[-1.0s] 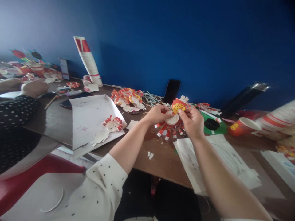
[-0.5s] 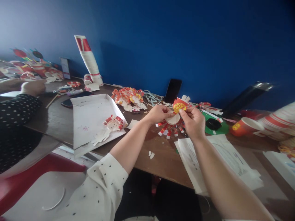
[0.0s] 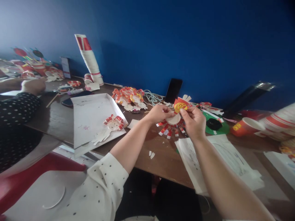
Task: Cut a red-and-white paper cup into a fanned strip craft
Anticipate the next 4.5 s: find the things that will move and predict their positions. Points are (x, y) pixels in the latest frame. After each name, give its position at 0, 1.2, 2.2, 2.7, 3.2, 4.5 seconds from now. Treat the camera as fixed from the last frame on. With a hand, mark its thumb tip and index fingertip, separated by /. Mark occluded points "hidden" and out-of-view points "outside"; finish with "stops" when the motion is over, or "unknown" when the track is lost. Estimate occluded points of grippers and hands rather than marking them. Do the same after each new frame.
red-and-yellow paper cup cutout: (181, 106) (181, 105) (191, 102) (198, 103) hidden hidden
paper cup cut into fanned strips: (173, 121) (173, 121) (173, 121) (184, 108) (175, 109) (177, 107)
left hand: (178, 115)/(171, 116) (176, 112)/(173, 113) (173, 102)/(170, 101) (181, 108)/(178, 116) unknown
right hand: (181, 109)/(184, 111) (177, 111)/(177, 115) (183, 108)/(183, 111) (191, 107)/(191, 108) (181, 114)/(177, 113) (176, 112)/(176, 114)

